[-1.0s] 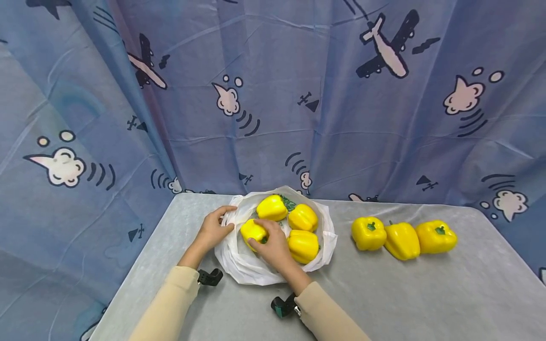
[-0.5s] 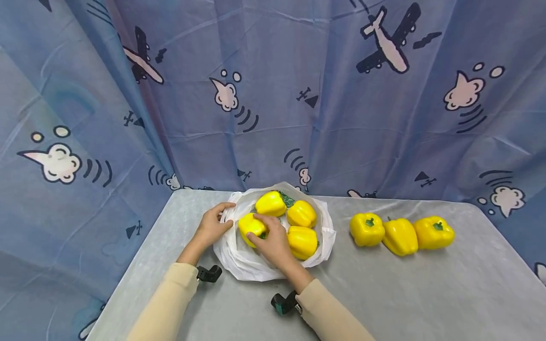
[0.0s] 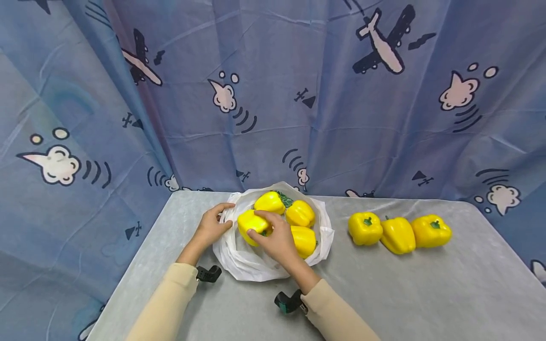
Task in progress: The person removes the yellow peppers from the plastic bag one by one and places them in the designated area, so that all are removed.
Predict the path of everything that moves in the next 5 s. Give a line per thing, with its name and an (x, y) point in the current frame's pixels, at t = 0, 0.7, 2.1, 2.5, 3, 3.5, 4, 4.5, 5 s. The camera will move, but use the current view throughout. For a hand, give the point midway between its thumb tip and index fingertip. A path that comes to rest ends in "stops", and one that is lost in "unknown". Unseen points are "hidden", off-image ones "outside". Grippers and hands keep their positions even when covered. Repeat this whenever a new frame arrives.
yellow bell pepper: (253, 226) (271, 230) (339, 233) (355, 240) (357, 251) (357, 259) stops
right hand: (261, 221) (277, 225) (348, 228) (365, 236) (366, 244) (365, 252) (363, 253) (365, 248) (360, 237)

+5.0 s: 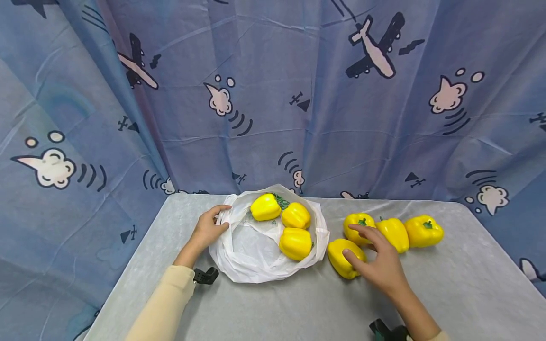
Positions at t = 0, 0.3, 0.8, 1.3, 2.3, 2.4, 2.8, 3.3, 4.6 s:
yellow bell pepper: (295, 243) (295, 243) (295, 243) (295, 243) (293, 244) (293, 244) (293, 243) (290, 243) (305, 229)
right hand: (354, 238) (339, 230) (312, 226) (295, 231) (295, 237) (295, 237) (295, 238) (293, 236) (306, 222)

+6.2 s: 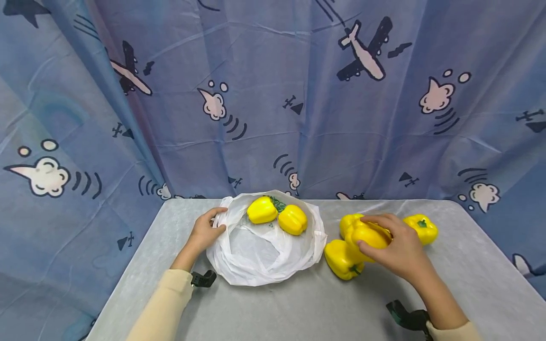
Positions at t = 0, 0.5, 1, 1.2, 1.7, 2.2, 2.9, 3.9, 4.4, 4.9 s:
yellow bell pepper: (369, 241) (381, 248) (386, 255) (386, 257) (383, 259) (381, 259) stops
right hand: (368, 231) (381, 236) (388, 245) (387, 247) (386, 248) (382, 249) (379, 249) (367, 227) (345, 216) (325, 211)

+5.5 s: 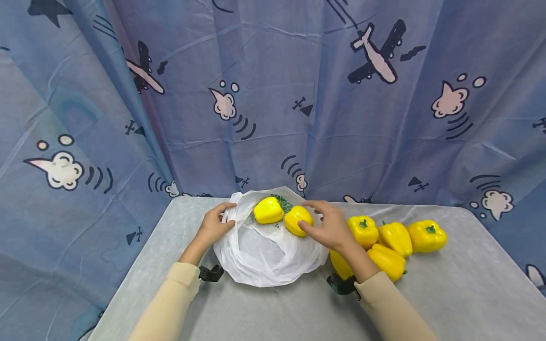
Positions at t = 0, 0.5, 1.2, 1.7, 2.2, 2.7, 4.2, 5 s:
yellow bell pepper: (299, 221) (297, 221) (296, 221) (295, 220) (294, 220) (295, 222) (300, 226) (315, 242)
right hand: (310, 213) (302, 213) (300, 215) (300, 216) (300, 216) (300, 217) (304, 221) (317, 237)

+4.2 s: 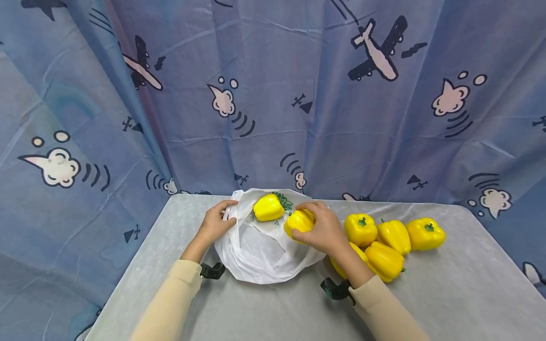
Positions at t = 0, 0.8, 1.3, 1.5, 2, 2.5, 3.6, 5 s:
yellow bell pepper: (299, 224) (314, 240) (318, 253) (320, 261) (318, 274) (317, 280) (318, 282) (322, 283)
right hand: (303, 220) (316, 235) (321, 248) (323, 255) (321, 269) (319, 275) (318, 279) (312, 225)

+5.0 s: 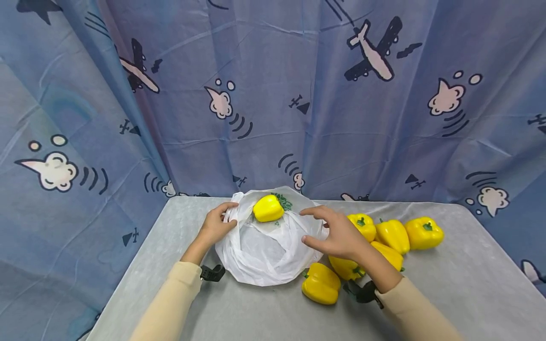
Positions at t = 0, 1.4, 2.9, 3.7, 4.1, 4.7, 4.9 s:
yellow bell pepper: (269, 208) (268, 209) (268, 210) (274, 209) (277, 213) (278, 218) (279, 218)
right hand: (310, 226) (276, 211) (276, 208) (282, 208) (285, 211) (286, 216) (289, 217)

